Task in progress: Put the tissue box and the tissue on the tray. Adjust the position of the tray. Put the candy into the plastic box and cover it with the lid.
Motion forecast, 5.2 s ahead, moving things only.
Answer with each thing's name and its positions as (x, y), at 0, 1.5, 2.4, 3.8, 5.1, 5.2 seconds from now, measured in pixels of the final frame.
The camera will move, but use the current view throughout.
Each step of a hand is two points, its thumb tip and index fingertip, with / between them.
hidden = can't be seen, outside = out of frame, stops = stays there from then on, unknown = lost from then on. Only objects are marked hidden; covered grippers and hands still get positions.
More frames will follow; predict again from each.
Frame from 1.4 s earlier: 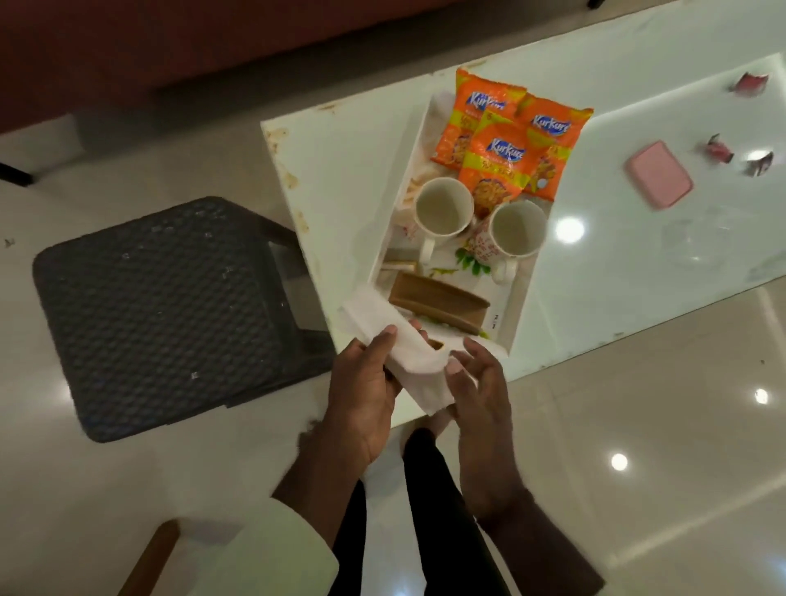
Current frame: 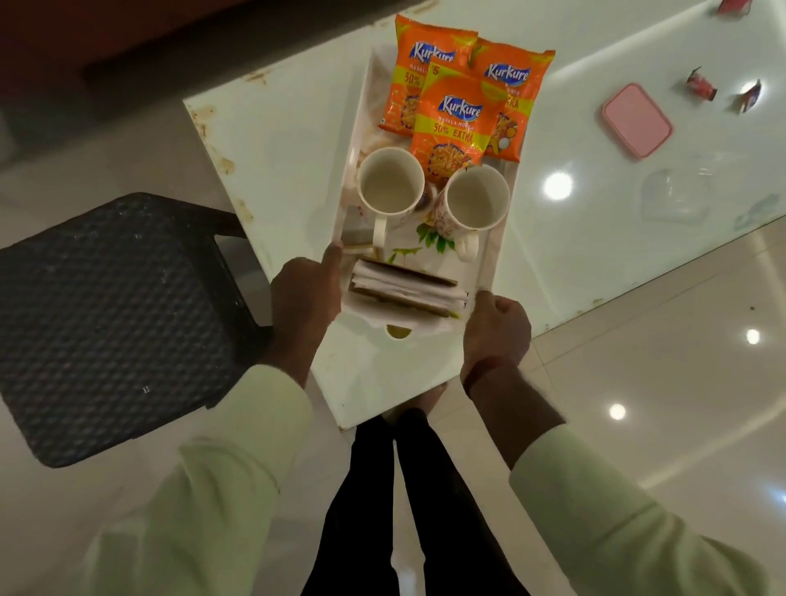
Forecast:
white serving tray: (427, 203) (415, 214) (422, 172) (436, 141) stops
left hand: (339, 242)/(336, 286) (394, 329)/(387, 323) (350, 287)/(352, 282) (362, 171)/(329, 159) (735, 148)/(699, 115) (744, 149)/(696, 124)
right hand: (486, 293)/(477, 308) outside/(471, 33) (507, 33)/(498, 54) (605, 53)/(607, 45) outside (776, 98)/outside

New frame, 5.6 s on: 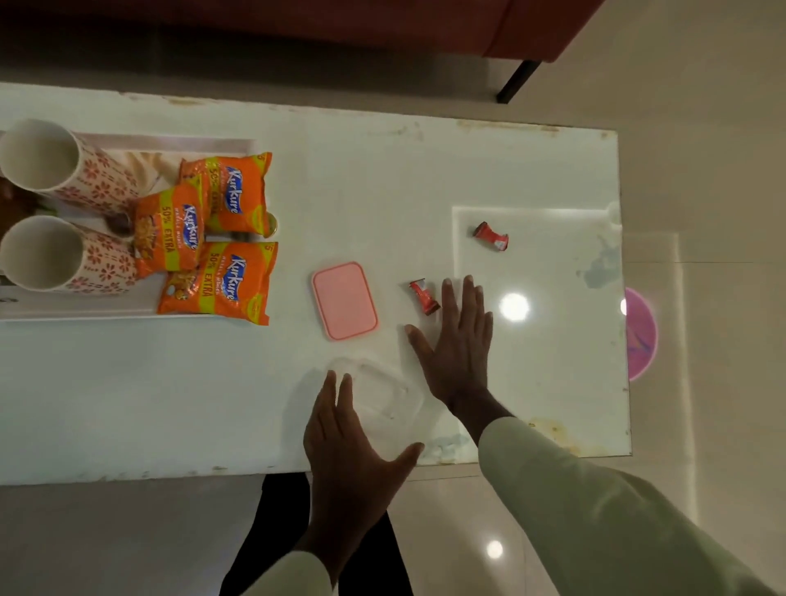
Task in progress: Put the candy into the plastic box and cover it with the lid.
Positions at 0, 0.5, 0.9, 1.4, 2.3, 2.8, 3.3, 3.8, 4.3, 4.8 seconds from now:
clear plastic box: (376, 393) (375, 365) (374, 356) (367, 357) (362, 357) (354, 360) (336, 348) (336, 348) hidden hidden
pink plastic lid: (345, 301) (345, 301) (345, 301) (345, 301) (345, 301) (332, 270) (390, 264) (388, 372) (371, 356) (370, 357)
red wrapped candy: (491, 236) (477, 235) (443, 280) (391, 350) (368, 367) (368, 367) (368, 367) hidden hidden hidden
red wrapped candy: (424, 296) (463, 252) (460, 288) (429, 301) (347, 336) (347, 336) (347, 336) (347, 336) hidden hidden
left hand: (425, 443)/(349, 377) (388, 407)/(354, 321) (373, 405)/(358, 313) (367, 397)/(361, 316) (366, 402)/(360, 318) (365, 405)/(352, 317) (349, 358)/(319, 298) (355, 364)/(358, 355) (343, 352)/(338, 348) (345, 328)/(338, 322)
right hand: (409, 323)/(451, 280) (449, 243)/(481, 217) (449, 275)/(460, 293) (402, 316)/(377, 340) (406, 285)/(380, 281) (309, 292)/(345, 231) (383, 256)/(390, 221) (406, 335)/(406, 327) (398, 321)/(398, 306) (394, 320)/(393, 312)

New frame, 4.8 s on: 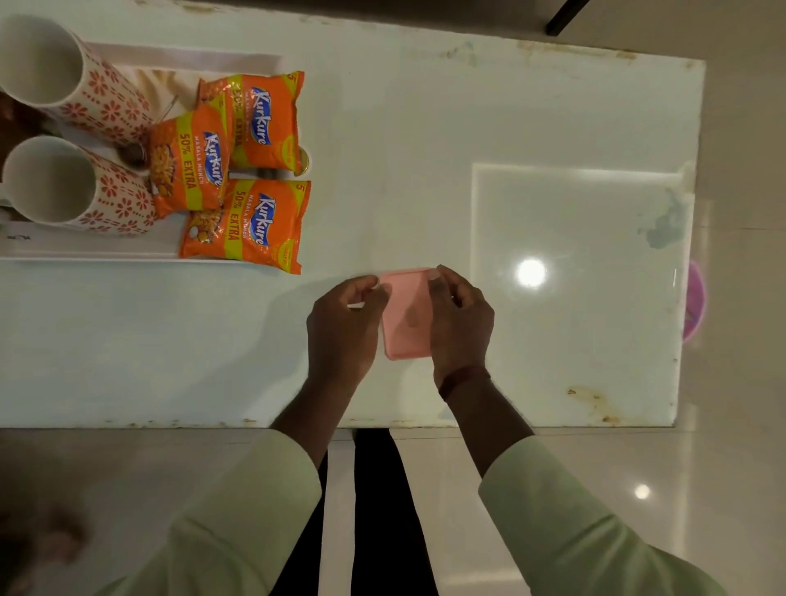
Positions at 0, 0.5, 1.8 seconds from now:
pink plastic lid: (411, 313) (407, 317) (361, 234)
left hand: (385, 281)/(375, 274) (380, 277)/(372, 272) (333, 256)/(327, 254)
right hand: (438, 274)/(435, 266) (437, 280)/(436, 275) (384, 250)/(384, 260)

